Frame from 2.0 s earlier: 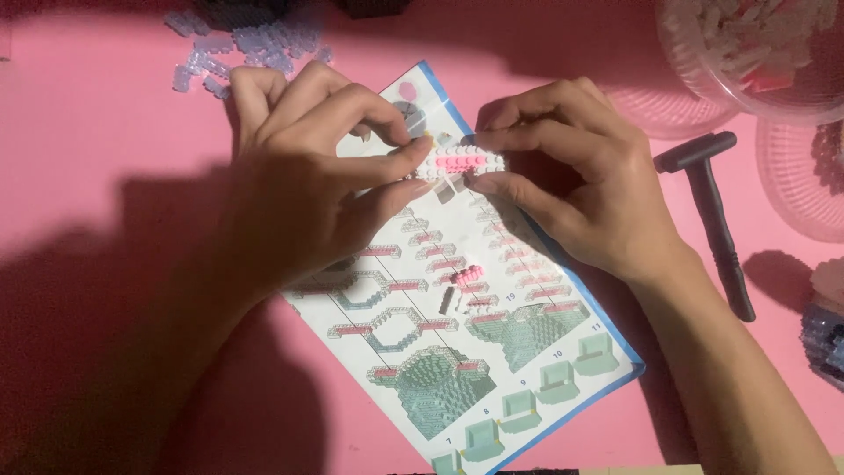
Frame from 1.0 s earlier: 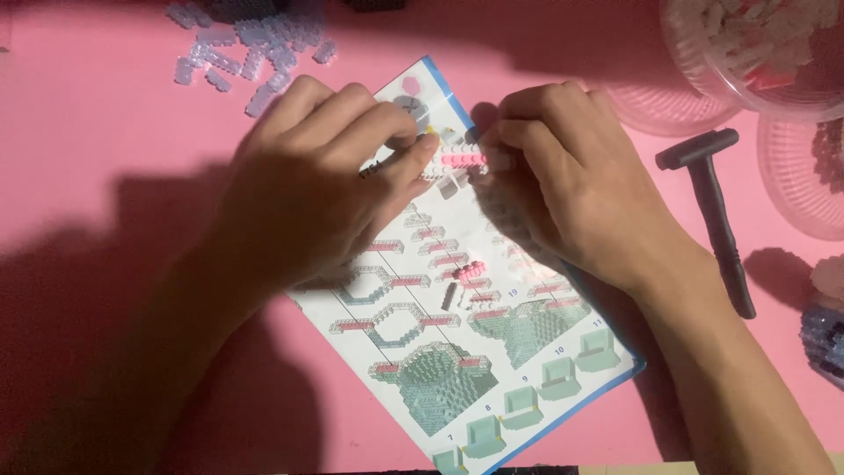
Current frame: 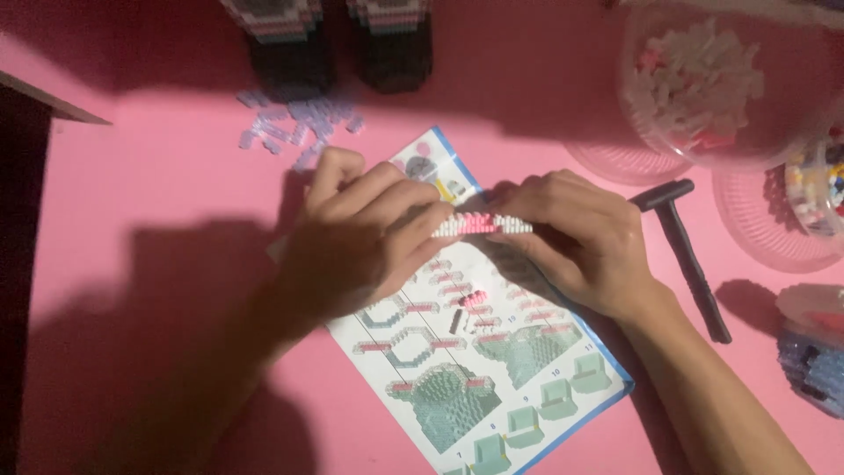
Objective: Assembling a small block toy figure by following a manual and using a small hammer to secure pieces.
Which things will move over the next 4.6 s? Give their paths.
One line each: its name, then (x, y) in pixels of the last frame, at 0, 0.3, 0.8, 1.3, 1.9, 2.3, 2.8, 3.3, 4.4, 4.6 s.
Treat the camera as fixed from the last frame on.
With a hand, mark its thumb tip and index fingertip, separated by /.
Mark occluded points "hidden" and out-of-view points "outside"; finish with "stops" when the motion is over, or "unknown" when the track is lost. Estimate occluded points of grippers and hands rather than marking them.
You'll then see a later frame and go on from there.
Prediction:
left hand: (455, 230)/(445, 211) (459, 236)/(461, 216) (465, 238)/(468, 215) (462, 232)/(458, 208) (465, 231)/(454, 208) (463, 231)/(453, 206) (456, 232)/(446, 208) (447, 232)/(450, 211) (458, 225)/(456, 205) (463, 258)/(468, 199)
right hand: (497, 238)/(490, 209) (503, 244)/(492, 215) (498, 241)/(488, 210) (501, 229)/(492, 200) (506, 224)/(502, 200) (505, 220)/(498, 194) (498, 225)/(495, 195) (502, 230)/(495, 209) (514, 225)/(506, 217) (533, 230)/(530, 217)

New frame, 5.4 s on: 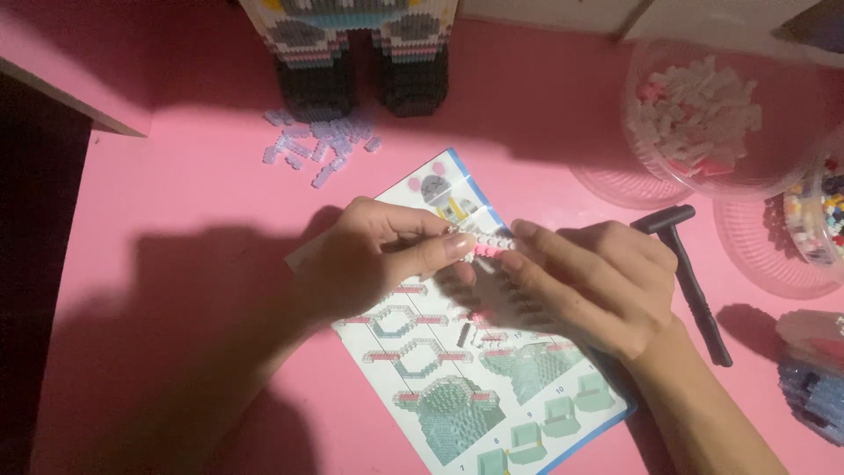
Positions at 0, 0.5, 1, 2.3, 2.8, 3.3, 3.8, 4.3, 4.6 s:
white and pink block assembly: (483, 247) (493, 247) (493, 251) (504, 253) (504, 267) (502, 250) (490, 249) (480, 232) (480, 230)
left hand: (468, 244)/(471, 267) (474, 263)/(469, 243) (474, 274)/(474, 253) (491, 307)/(485, 222) (473, 256)/(483, 253) (464, 261)/(470, 238) (475, 262)/(477, 232) (466, 240)/(459, 230) (466, 234)/(456, 230)
right hand: (510, 264)/(506, 252) (501, 269)/(500, 236) (499, 279)/(498, 240) (523, 248)/(527, 271) (541, 256)/(555, 281) (509, 258)/(512, 236) (500, 263)/(496, 236) (514, 241)/(508, 213) (516, 238)/(510, 212)

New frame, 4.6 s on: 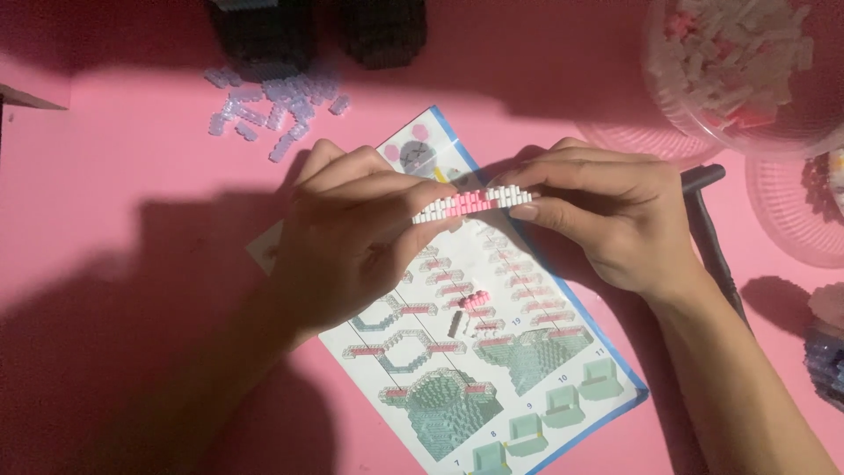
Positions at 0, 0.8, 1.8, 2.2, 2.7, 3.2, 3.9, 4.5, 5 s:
white and pink block assembly: (471, 203) (480, 199) (490, 207) (490, 201) (482, 226) (480, 226) (482, 210) (475, 209) (474, 210)
small black hammer: (712, 244) (712, 244) (712, 244) (712, 244) (712, 244) (712, 244) (712, 244) (700, 261) (628, 242)
left hand: (454, 210)/(442, 205) (457, 217)/(439, 202) (447, 217)/(459, 202) (447, 212)/(465, 194) (447, 234)/(464, 213) (446, 236)/(461, 211) (454, 232)/(459, 206) (442, 223)/(444, 209) (443, 221)/(431, 215)
right hand: (513, 211)/(506, 180) (518, 200)/(514, 172) (525, 203)/(506, 182) (516, 210)/(498, 183) (504, 229)/(496, 208) (501, 237)/(493, 209) (630, 224)/(648, 185) (714, 326)/(744, 310) (621, 320)/(635, 306)

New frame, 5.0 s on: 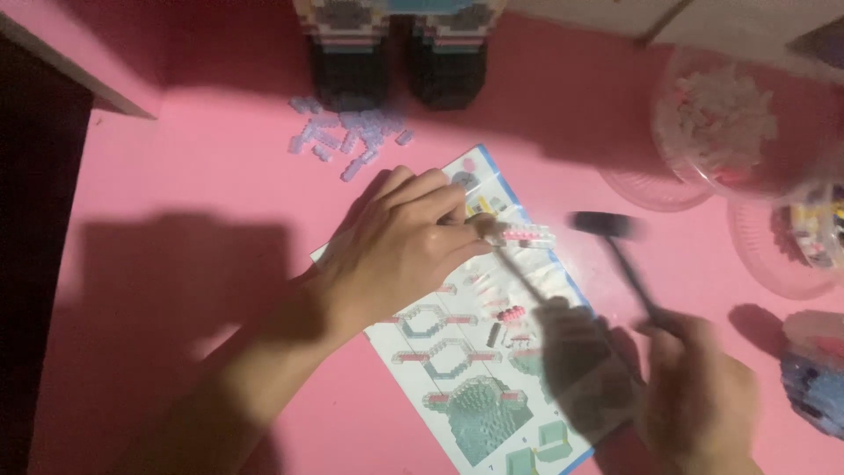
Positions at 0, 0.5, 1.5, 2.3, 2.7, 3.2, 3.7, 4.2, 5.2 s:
small black hammer: (630, 274) (580, 272) (572, 278) (623, 278) (611, 282) (643, 281) (683, 244) (715, 200) (753, 231)
left hand: (491, 244)/(481, 239) (480, 255)/(477, 247) (480, 255)/(484, 232) (482, 231)/(483, 237) (481, 234)/(482, 234) (485, 238)/(480, 230) (497, 226)/(462, 235) (488, 233)/(471, 244) (468, 223)/(463, 248)
right hand: (627, 344)/(637, 332) (608, 332)/(611, 312) (645, 373)/(635, 333) (667, 353)/(629, 342) (580, 321)/(608, 389) (674, 353)/(637, 346) (716, 304)/(672, 309) (556, 325)/(562, 326) (611, 300)/(622, 316)

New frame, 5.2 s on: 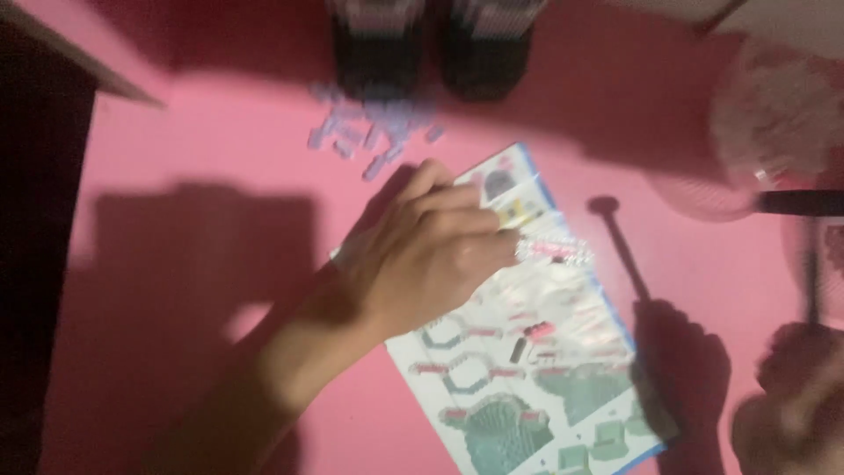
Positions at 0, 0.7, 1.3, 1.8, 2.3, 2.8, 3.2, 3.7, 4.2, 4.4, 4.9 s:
white and pink block assembly: (553, 251) (564, 258) (590, 286) (593, 293) (583, 298) (572, 298) (548, 247) (553, 234) (554, 241) (559, 239) (548, 227)
small black hammer: (812, 257) (695, 227) stops
left hand: (503, 236)/(496, 263) (530, 262)/(535, 242) (563, 290)/(567, 276) (551, 278)/(560, 278) (563, 312)/(547, 290) (577, 300)/(560, 276) (528, 231)/(533, 236) (508, 231)/(549, 216) (533, 250)/(547, 230) (528, 240)/(546, 225) (524, 223)/(544, 212)
right hand: (641, 316)/(653, 335) (586, 281)/(597, 240) (607, 298)/(591, 265) (608, 313)/(612, 276) (587, 313)/(593, 277) (565, 313)/(587, 276) (771, 266)/(702, 266) (689, 214)/(679, 246) (636, 216)/(647, 232) (619, 228)/(640, 234) (566, 379)/(570, 336)

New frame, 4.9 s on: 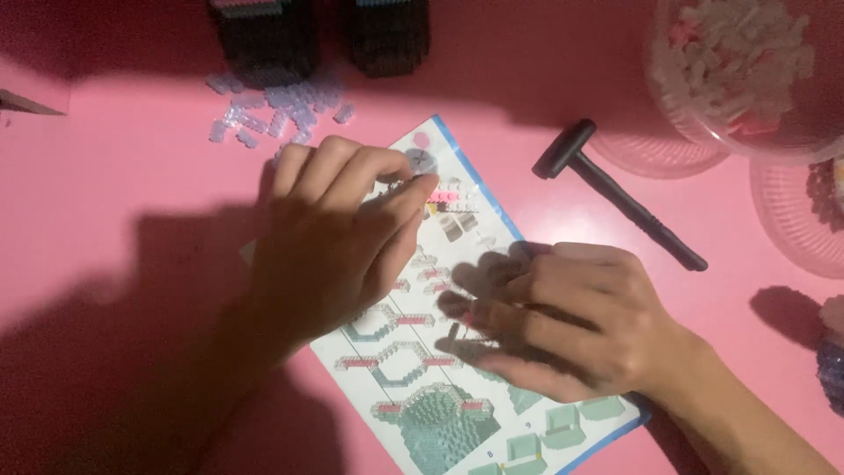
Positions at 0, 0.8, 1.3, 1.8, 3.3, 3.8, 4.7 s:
small pink brick: (466, 314) (473, 311) (477, 309) hidden (492, 320) stops
tiny white brick: hidden hidden hidden (504, 316) hidden (463, 236) (425, 217)
left hand: (419, 195)/(433, 180) (452, 227)/(419, 257) (427, 251)/(398, 286) (486, 325)/(502, 287) (486, 301)/(414, 318) (443, 272)/(448, 242) (414, 227)/(425, 221)
right hand: (468, 361)/(472, 314) (447, 330)/(450, 324) (465, 350)/(478, 333) (496, 332)/(498, 320) (758, 41)/(723, 65) (736, 77)/(728, 102) (773, 112)/(820, 124)

